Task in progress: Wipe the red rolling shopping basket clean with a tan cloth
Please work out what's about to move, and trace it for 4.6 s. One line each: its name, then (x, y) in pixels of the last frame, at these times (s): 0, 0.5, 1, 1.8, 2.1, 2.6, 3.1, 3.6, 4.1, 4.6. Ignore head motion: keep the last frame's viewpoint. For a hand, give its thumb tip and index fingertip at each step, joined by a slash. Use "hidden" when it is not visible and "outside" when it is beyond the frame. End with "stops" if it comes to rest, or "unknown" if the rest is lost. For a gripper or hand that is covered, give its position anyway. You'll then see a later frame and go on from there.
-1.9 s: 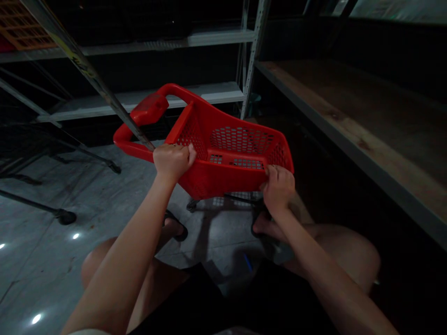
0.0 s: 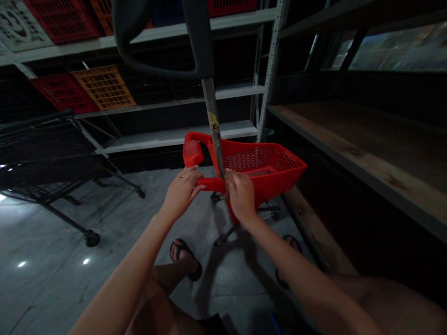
red rolling shopping basket: (248, 172) (247, 161) (242, 167) (233, 167) (232, 161) (233, 164) (236, 166) (234, 166) (236, 170) (240, 174)
tan cloth: (253, 198) (261, 188) (277, 201) (249, 200) (240, 199) (266, 190) (291, 182) (282, 193) (270, 208) (254, 227)
left hand: (206, 186)/(204, 178) (247, 182)/(245, 174) (209, 158)/(207, 157) (229, 176)/(223, 183) (226, 178)/(221, 186) (217, 181)/(219, 183) (205, 179)/(211, 181) (216, 174)/(216, 182) (204, 186)/(215, 185) (220, 207)/(236, 208)
right hand: (232, 180)/(229, 170) (269, 172)/(267, 165) (278, 177)/(273, 168) (284, 154)/(279, 153) (230, 165)/(225, 163) (238, 168)/(229, 161) (287, 156)/(277, 153) (261, 174)/(256, 161) (294, 168)/(287, 159) (250, 201)/(239, 191)

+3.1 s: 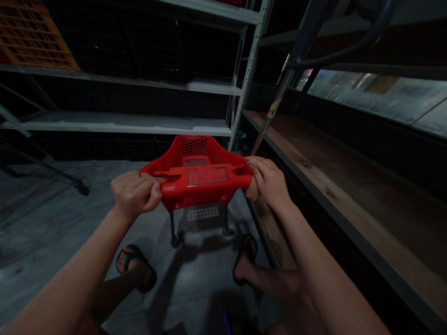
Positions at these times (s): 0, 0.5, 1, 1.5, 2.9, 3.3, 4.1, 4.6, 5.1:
red rolling shopping basket: (198, 170) (195, 171) (196, 176) (197, 183) (209, 187) (209, 190) (215, 180) stops
tan cloth: (252, 191) (242, 204) (227, 222) (205, 251) (230, 226) (292, 221) (246, 208) (270, 193) (240, 222)
left hand: (157, 185)/(166, 186) (171, 178)/(172, 188) (151, 195)/(168, 192) (165, 226)/(189, 225) (208, 210)/(205, 204) (204, 208)/(201, 201) (207, 204)/(202, 194) (207, 202)/(202, 192) (209, 205)/(203, 194)
right hand: (251, 164)/(243, 160) (223, 183)/(219, 168) (256, 178)/(251, 167) (205, 216)/(193, 205) (232, 204)/(226, 195) (296, 199)/(290, 188) (248, 223)/(238, 217) (266, 200)/(264, 195) (251, 224)/(247, 218)

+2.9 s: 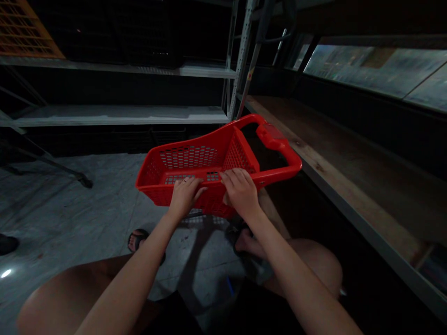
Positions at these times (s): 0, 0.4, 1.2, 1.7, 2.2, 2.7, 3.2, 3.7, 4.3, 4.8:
red rolling shopping basket: (206, 167) (207, 170) (212, 162) (209, 161) (209, 161) (210, 161) (217, 159) (210, 166) (212, 168) (214, 167)
tan cloth: (227, 199) (281, 190) (241, 185) (263, 169) (237, 198) (233, 210) (232, 184) (256, 175) (263, 176) (239, 192)
left hand: (206, 189)/(203, 184) (203, 187)/(200, 182) (206, 183)/(201, 175) (205, 181)/(200, 174) (207, 184)/(201, 176) (209, 180)/(206, 173) (212, 182)/(215, 175) (200, 195)/(201, 193) (209, 196)/(205, 202) (211, 196)/(206, 202)
right hand: (227, 180)/(222, 172) (285, 170)/(280, 162) (243, 198)/(234, 193) (259, 176)/(257, 171) (247, 199)/(243, 195) (235, 212)/(232, 208) (235, 189)/(234, 181) (256, 177)/(257, 170) (261, 178)/(265, 173) (246, 187)/(246, 182)

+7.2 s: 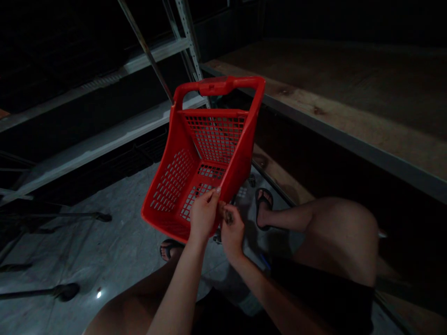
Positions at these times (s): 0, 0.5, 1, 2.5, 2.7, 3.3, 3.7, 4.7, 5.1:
red rolling shopping basket: (205, 160) (206, 159) (203, 156) (199, 156) (201, 154) (204, 154) (206, 155) (195, 159) (173, 172)
tan cloth: (224, 211) (248, 163) (227, 196) (231, 171) (238, 157) (245, 160) (241, 183) (235, 163) (213, 176)
left hand: (219, 189)/(224, 195) (219, 191)/(221, 189) (207, 208)/(212, 186) (201, 210)/(208, 187) (205, 217)/(213, 191) (209, 216)/(214, 192) (212, 220)/(218, 191) (186, 236)/(191, 208) (146, 259)/(157, 234)
right hand: (221, 215)/(221, 209) (251, 157)/(252, 160) (229, 190)/(228, 189) (231, 169)/(232, 165) (235, 161)/(235, 156) (244, 161)/(244, 156) (241, 184)/(239, 179) (234, 160)/(233, 158) (215, 176)/(212, 175)

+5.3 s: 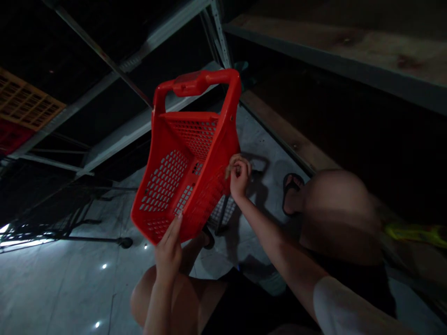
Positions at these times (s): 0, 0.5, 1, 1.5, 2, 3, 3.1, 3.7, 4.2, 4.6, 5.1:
red rolling shopping basket: (190, 160) (185, 160) (176, 158) (169, 161) (165, 164) (174, 161) (175, 164) (174, 162) (178, 159) (181, 155) (180, 154)
tan cloth: (233, 166) (232, 162) (220, 187) (208, 198) (217, 190) (217, 197) (215, 175) (224, 198) (225, 226) (237, 200) (237, 177)
left hand: (175, 236)/(181, 216) (188, 237)/(180, 211) (187, 232)/(178, 207) (184, 214)/(183, 196) (197, 204)/(193, 186) (211, 221)/(213, 209) (215, 222)/(217, 207) (219, 209)/(221, 196) (217, 209)/(218, 198) (224, 192)/(223, 184) (201, 211)/(204, 201)
right hand: (236, 168)/(234, 166) (235, 157)/(233, 151) (220, 181)/(220, 181) (208, 204)/(208, 198) (214, 195)/(214, 190) (215, 198)/(212, 197) (212, 173)/(208, 172) (226, 207)/(223, 205) (226, 216)/(222, 213) (235, 199)/(234, 195) (236, 180)/(237, 173)

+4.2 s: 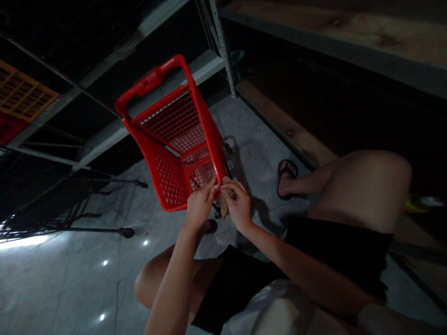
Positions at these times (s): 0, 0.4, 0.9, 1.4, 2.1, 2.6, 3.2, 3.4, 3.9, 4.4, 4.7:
red rolling shopping basket: (178, 140) (181, 136) (179, 134) (180, 133) (180, 137) (182, 134) (180, 130) (178, 132) (174, 135) (172, 135) (176, 134)
tan cloth: (224, 200) (235, 180) (234, 156) (232, 177) (235, 170) (222, 187) (227, 178) (236, 157) (239, 158) (241, 159) (243, 159)
left hand: (217, 186)/(216, 177) (223, 171)/(221, 164) (201, 188)/(204, 180) (213, 181)/(215, 173) (206, 184)/(208, 177) (208, 182)/(209, 176) (214, 172)/(213, 166) (214, 173)/(212, 167) (213, 173)/(211, 167) (217, 170)/(215, 164) (222, 169)/(220, 161)
right hand: (225, 191)/(221, 189) (233, 179)/(231, 176) (233, 158)/(234, 152) (229, 156)/(222, 153) (239, 166)/(233, 164) (225, 187)/(223, 186) (226, 179)/(226, 176) (237, 153)/(235, 149) unknown

